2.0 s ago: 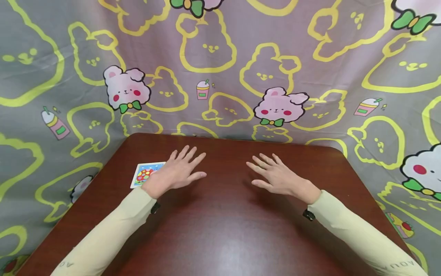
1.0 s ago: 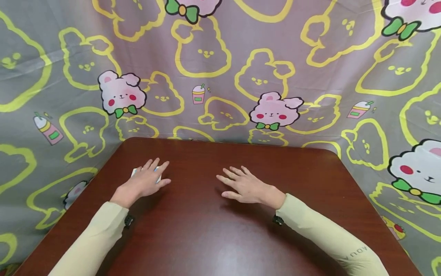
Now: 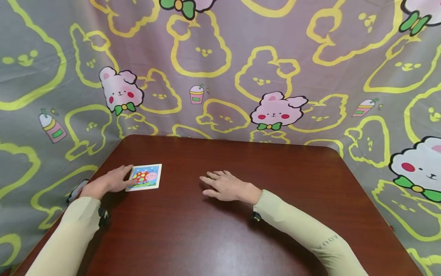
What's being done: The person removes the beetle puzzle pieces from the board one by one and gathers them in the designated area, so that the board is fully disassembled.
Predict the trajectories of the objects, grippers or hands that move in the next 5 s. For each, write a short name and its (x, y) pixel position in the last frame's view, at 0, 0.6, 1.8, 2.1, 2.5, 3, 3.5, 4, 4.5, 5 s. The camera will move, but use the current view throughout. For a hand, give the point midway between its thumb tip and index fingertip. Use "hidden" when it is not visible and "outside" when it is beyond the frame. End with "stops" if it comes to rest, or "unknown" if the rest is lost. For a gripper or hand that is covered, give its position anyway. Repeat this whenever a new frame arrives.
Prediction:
white beetle puzzle board: (145, 177) (146, 178) (163, 188) (170, 190) (174, 192) (180, 191) (191, 187) (202, 185) (210, 184) (220, 183)
left hand: (132, 175) (131, 179) (151, 188) (158, 189) (164, 191) (169, 192) (180, 187) (191, 185) unknown
right hand: (201, 186) (192, 187) (185, 192) (185, 193) (185, 193) (191, 192) (202, 189) (213, 188) (221, 187) (231, 186)

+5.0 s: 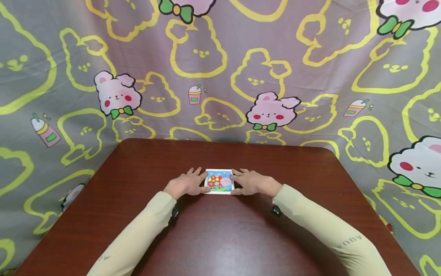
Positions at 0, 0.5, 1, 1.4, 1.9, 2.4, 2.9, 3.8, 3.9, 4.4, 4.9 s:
white beetle puzzle board: (219, 182) (228, 182) stops
blue and red puzzle piece: hidden hidden hidden hidden hidden hidden (221, 175) (221, 174) (220, 173) (229, 172) (245, 167)
right hand: (230, 185) (239, 186) (239, 184) (232, 179) (222, 177) (221, 178) (221, 176) (220, 173) (219, 172) (228, 169) (244, 166)

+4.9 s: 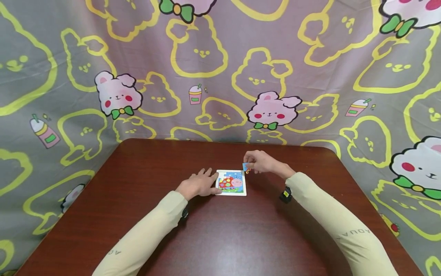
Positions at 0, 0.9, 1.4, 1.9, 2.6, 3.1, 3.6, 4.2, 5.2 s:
blue and red puzzle piece: (246, 167) (263, 176) stops
right hand: (245, 165) (263, 174) (261, 173) (246, 169) (231, 176) (230, 178) (230, 178) (230, 176) (232, 173)

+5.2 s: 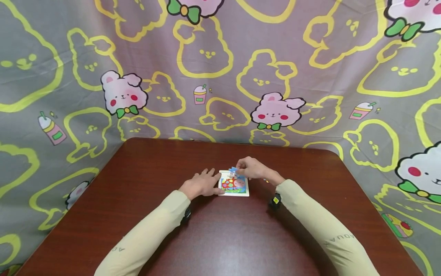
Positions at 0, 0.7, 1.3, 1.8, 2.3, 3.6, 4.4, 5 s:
blue puzzle piece with side tabs: (234, 171) (251, 167) (271, 170) (280, 177) stops
right hand: (236, 173) (254, 168) (273, 170) (282, 177) (282, 178) (248, 170) (242, 179) (241, 179)

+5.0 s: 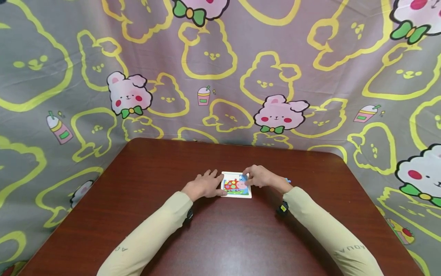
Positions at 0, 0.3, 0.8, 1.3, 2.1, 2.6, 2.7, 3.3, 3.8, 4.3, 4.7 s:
blue corner puzzle piece: (245, 177) (244, 177) (243, 176) (243, 173) (266, 168) (281, 170) (282, 170) (292, 174) (297, 180) stops
right hand: (243, 181) (243, 180) (241, 178) (241, 176) (265, 170) (281, 172) (283, 173) (291, 176) (297, 179) (297, 178) (281, 171)

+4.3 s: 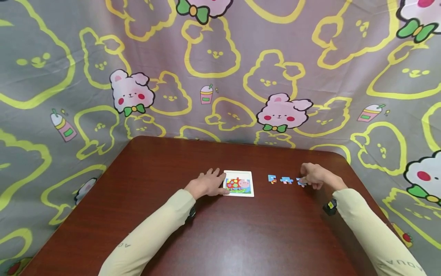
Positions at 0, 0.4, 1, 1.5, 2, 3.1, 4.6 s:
right hand: (300, 177) (283, 171) (263, 166) (248, 170) (238, 176) (233, 182) (231, 184)

